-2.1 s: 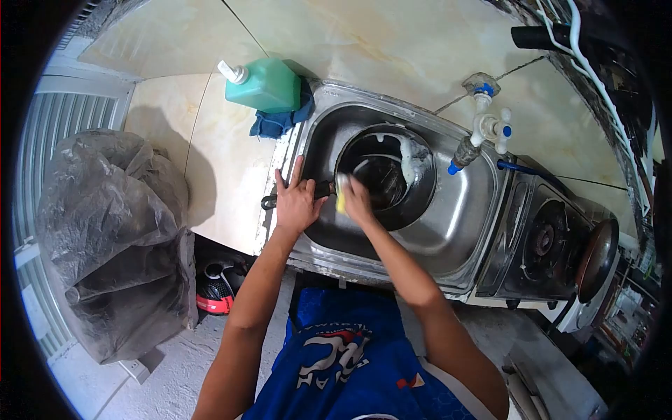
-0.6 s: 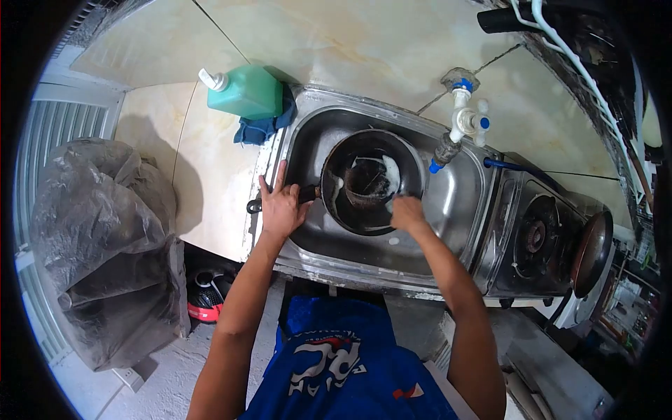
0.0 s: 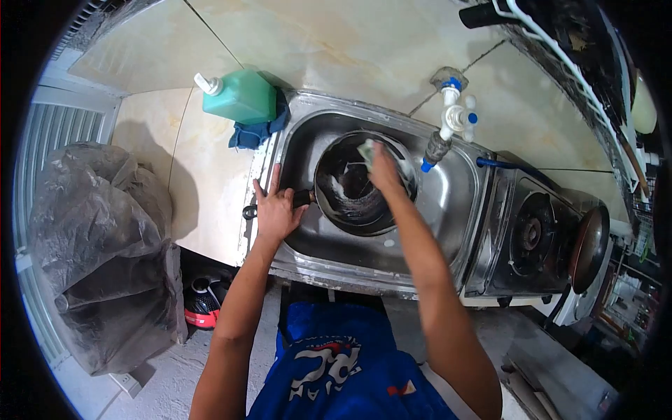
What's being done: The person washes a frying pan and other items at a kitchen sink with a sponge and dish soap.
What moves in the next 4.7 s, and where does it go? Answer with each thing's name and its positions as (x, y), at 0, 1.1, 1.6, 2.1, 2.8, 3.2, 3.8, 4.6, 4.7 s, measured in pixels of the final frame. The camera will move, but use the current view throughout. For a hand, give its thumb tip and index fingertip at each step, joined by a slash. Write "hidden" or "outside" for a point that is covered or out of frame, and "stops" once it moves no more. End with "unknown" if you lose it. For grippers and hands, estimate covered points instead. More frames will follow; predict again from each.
black frying pan with scorched underside: (364, 184) (352, 207) (344, 211) (415, 225) (431, 227) (422, 206) (394, 198) (402, 195) (402, 195)
yellow and green sponge: (368, 152) (317, 212) (299, 222) (292, 192) (412, 226) (437, 284) stops
white cross-shaped tap handle: (466, 118) (466, 118) (466, 118) (466, 118) (466, 118) (466, 118) (455, 101) (463, 113) (464, 113)
left hand: (303, 207)/(290, 198) (263, 221)/(262, 193) (252, 194)/(261, 210) (270, 172)/(310, 165) (353, 213)/(353, 227) (355, 225)/(336, 223) (337, 213)/(328, 207) (426, 183)/(413, 176) (425, 183)/(413, 176)
right hand: (372, 167)/(375, 144) (321, 220)/(322, 207) (315, 218)/(312, 195) (296, 186)/(294, 185) (406, 228)/(418, 216) (436, 285)/(444, 278) (446, 91)/(459, 86) (441, 103)/(443, 100) (439, 103)/(443, 102)

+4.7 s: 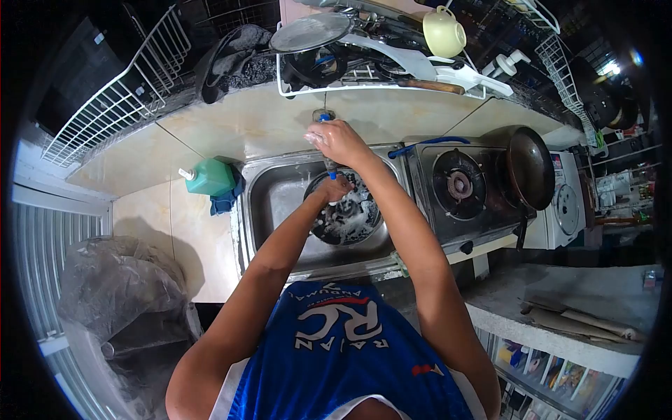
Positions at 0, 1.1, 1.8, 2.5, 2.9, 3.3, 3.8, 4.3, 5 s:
black frying pan with scorched underside: (345, 211) (345, 211) (345, 211) (345, 211) (345, 211) (345, 211) (345, 203) (341, 232) (307, 209)
left hand: (353, 189)/(345, 189) (333, 183)/(343, 199) (320, 190)/(333, 184) (290, 122)/(306, 115) (339, 187)/(334, 193) (336, 198)/(332, 197) (293, 244)/(289, 242) (288, 262)/(269, 266) (265, 262)/(251, 258)
right hand: (308, 137)/(312, 134) (331, 189)/(329, 194) (349, 186)/(335, 185) (341, 108)/(321, 114) (305, 138)/(308, 136) (312, 129)/(311, 132) (350, 221)/(349, 209) (369, 214)/(368, 204) (323, 245)/(321, 239)

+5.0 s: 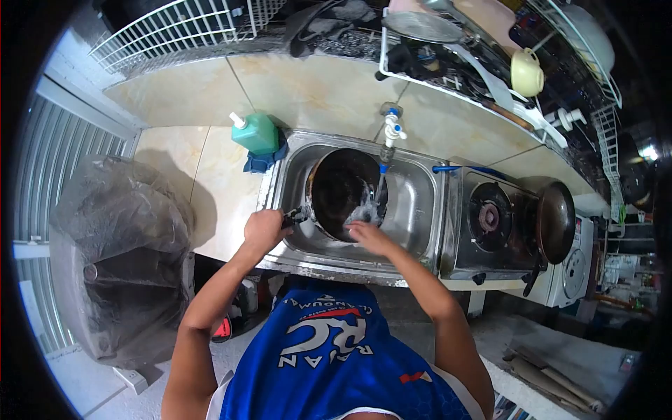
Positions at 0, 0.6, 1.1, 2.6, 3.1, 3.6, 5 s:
black frying pan with scorched underside: (345, 194) (348, 197) (367, 211) (454, 194) (434, 192) (395, 206) (358, 205)
left hand: (290, 233)/(276, 224) (296, 219)/(287, 207) (303, 232)/(294, 228) (391, 205)/(390, 199) (357, 212)/(349, 204) (325, 209)/(322, 204) (310, 206)/(301, 199)
right hand: (349, 234)/(348, 228) (342, 214)/(339, 219) (391, 230)/(393, 218) (392, 235)/(393, 237) (414, 238)/(414, 234) (404, 242)/(407, 231) (380, 245)/(383, 241)

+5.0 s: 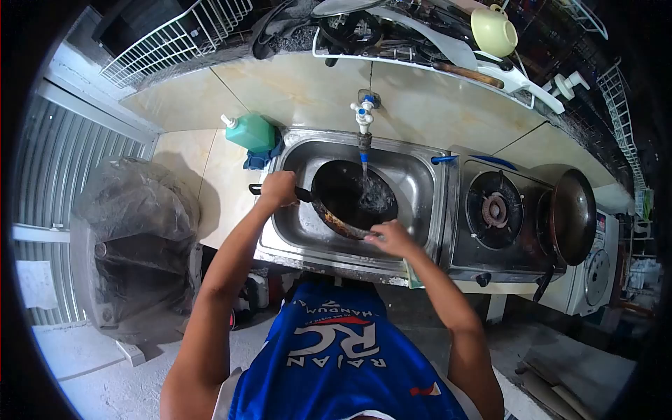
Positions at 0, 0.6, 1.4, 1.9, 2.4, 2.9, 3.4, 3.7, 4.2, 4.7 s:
black frying pan with scorched underside: (353, 199) (365, 201) (350, 189) (377, 187) (391, 190) (431, 203) (387, 225) (384, 204) (346, 187) (343, 184)
left hand: (295, 198)/(287, 191) (318, 224)/(304, 227) (297, 213)/(285, 215) (317, 214)/(306, 207) (335, 207)/(330, 202) (383, 211)/(382, 194) (328, 198)/(331, 195) (314, 190)/(316, 186) (273, 173)/(277, 169) (284, 161)/(287, 160)
right hand: (366, 238)/(372, 234) (380, 152)/(382, 151) (405, 188)/(399, 192) (441, 192)/(421, 196) (443, 196)/(429, 188) (480, 226)/(474, 210) (444, 201)/(442, 215) (378, 218)/(385, 195) (352, 214)/(352, 198) (344, 210)/(345, 212)

